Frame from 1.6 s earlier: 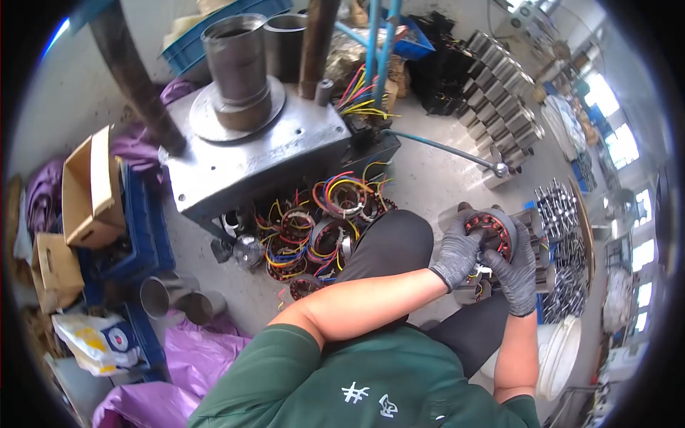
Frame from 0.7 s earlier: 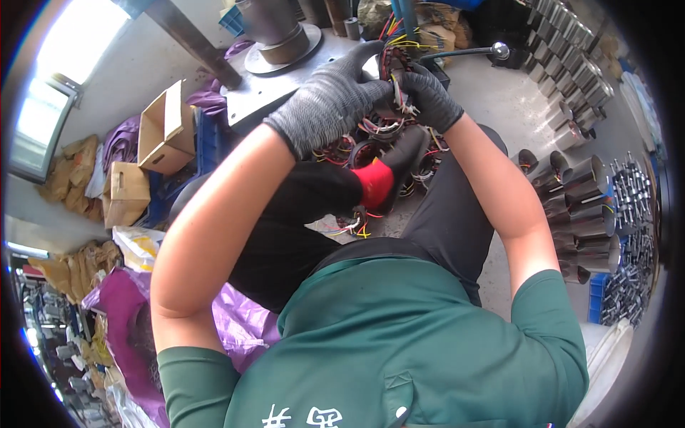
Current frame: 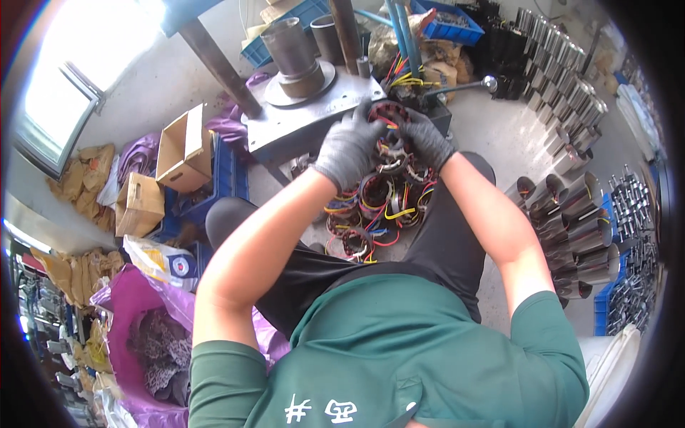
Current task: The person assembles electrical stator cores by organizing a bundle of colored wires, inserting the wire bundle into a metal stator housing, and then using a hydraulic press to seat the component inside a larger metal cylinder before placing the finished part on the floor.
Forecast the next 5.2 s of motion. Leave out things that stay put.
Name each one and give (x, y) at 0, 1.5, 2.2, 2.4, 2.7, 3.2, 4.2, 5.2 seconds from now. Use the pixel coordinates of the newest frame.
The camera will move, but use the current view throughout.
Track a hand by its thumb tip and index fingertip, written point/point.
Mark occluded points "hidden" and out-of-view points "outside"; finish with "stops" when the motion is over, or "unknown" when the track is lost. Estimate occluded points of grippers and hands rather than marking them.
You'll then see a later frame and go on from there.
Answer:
copper-wound stator with colored wires: (389, 120) (334, 104) (336, 103) (336, 102) (320, 104) (314, 109) (321, 116) (326, 118)
left hand: (378, 156)/(384, 124) (296, 106)/(349, 107) (294, 102)/(350, 104) (297, 101)/(347, 101) (290, 110)/(321, 110) (283, 113)/(317, 109) (281, 113)/(330, 113) (284, 113)/(332, 112)
right hand: (394, 131)/(386, 114) (349, 90)/(348, 85) (360, 87)/(351, 86) (360, 85)/(351, 84) (369, 65)/(375, 57) (368, 50)/(368, 52) (351, 91)/(342, 84) (351, 91)/(345, 85)

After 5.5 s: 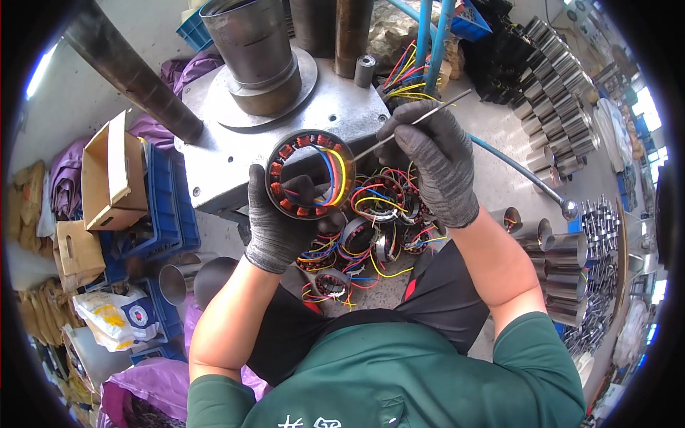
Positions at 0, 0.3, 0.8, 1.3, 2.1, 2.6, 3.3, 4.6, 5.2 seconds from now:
copper-wound stator with colored wires: (310, 174) (304, 171) (293, 166) (294, 165) (299, 154) (313, 147) (315, 151) (319, 167) (313, 162)
thin metal rod tool: (412, 124) (419, 122) (394, 154) (384, 134) (356, 150) (370, 133) (379, 134) (406, 117) (407, 60)
left hand: (243, 165)/(323, 162) (241, 167)/(304, 157) (229, 168)/(303, 150) (223, 168)/(298, 145) (232, 155)/(312, 141) (251, 151)/(325, 149) (248, 156)/(332, 162) (327, 202)/(310, 162) (336, 200)/(307, 183)
right hand: (400, 132)/(398, 118) (406, 127)/(403, 113) (385, 161)/(379, 144) (385, 134)/(377, 116) (352, 146)/(351, 128) (362, 128)/(360, 113) (365, 132)/(358, 119) (413, 118)/(402, 103) (404, 68)/(400, 59)

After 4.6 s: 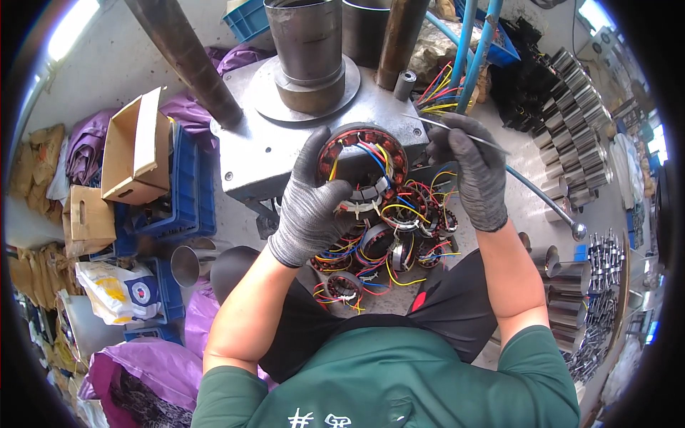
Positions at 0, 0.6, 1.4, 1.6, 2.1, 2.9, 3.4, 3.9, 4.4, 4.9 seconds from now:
copper-wound stator with colored wires: (362, 168) (359, 162) (356, 162) (349, 157) (298, 13) outside outside outside stops
thin metal rod tool: (456, 132) (453, 82) (414, 64) (411, 59) stops
blue press lever with ball knob: (533, 187) (533, 187) (533, 187) (533, 187) (533, 187) (533, 187) (533, 187) (533, 187) (533, 187) (525, 174)
left hand: (361, 203)/(354, 162) (371, 201)/(349, 181) (362, 197)/(349, 178) (364, 198)/(340, 173) (310, 61)/(281, 41) (308, 10)/outside (295, 15)/outside (208, 152)/(198, 133) (275, 312)/(265, 306) (213, 271)/(190, 270)
right hand: (453, 134)/(443, 119) (444, 87)/(441, 78) (412, 74)/(414, 66) (417, 85)/(417, 74) (400, 172)/(394, 154) (388, 187)/(380, 170) (387, 196)/(380, 182) (405, 187)/(400, 181) (423, 227)/(420, 219) (580, 210)/(587, 195)

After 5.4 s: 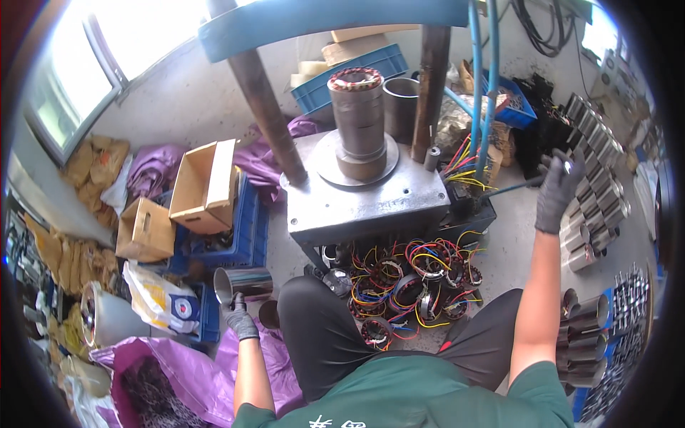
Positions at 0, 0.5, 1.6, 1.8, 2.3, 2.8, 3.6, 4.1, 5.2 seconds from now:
shiny steel cylinder sleeve: (243, 285) (282, 126) (352, 49) (349, 49) (353, 55) (353, 63) stops
blue press lever with ball knob: (519, 186) (518, 184) (534, 195) (537, 196) (537, 198) (530, 214) (513, 244) (511, 239) (513, 237)
left hand: (239, 294)/(235, 297) (244, 162)/(241, 162) (335, 25)/(322, 37) (332, 27)/(320, 39) (337, 33)/(322, 40) (356, 133)/(335, 115) (372, 180)/(354, 153) (370, 180)/(357, 157) (373, 179)/(360, 158)
right hand: (556, 158)/(573, 148) (549, 151)/(570, 142) (559, 153)/(559, 149) (559, 153)/(558, 151) (556, 156)/(556, 152) (538, 208)/(546, 175) (518, 289)/(528, 290) (523, 283)/(531, 283) (535, 284)/(531, 276)

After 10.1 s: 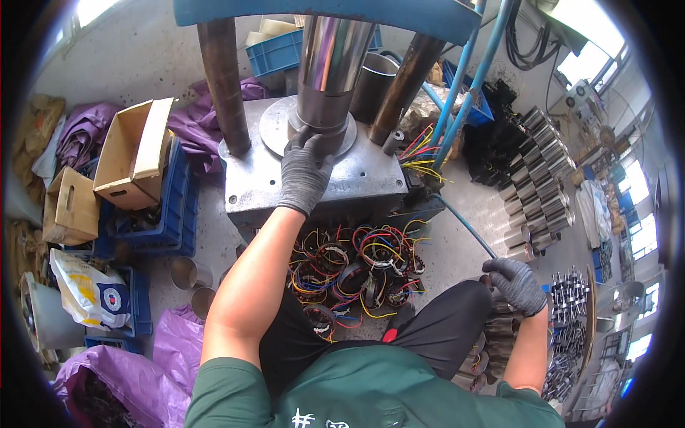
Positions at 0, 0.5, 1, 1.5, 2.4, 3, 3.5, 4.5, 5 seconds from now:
blue press lever with ball knob: (473, 232) (474, 232) (474, 233) (474, 229) (470, 229) (507, 198) (509, 178) (500, 170) (499, 187)
left hand: (327, 158)/(320, 136) (328, 159)/(320, 136) (327, 159)/(320, 136) (327, 159)/(321, 135) (326, 160)/(318, 137) (302, 159)/(300, 145) (305, 153)/(306, 148) (333, 188)/(335, 185) (355, 182)/(352, 177)
right hand: (492, 280)/(488, 271) (493, 278)/(489, 270) (493, 279)/(487, 269) (496, 273)/(491, 264) (495, 274)/(489, 264) (534, 162)/(536, 158) (532, 111)/(535, 124) (535, 124)/(533, 124) (537, 152)/(540, 151)

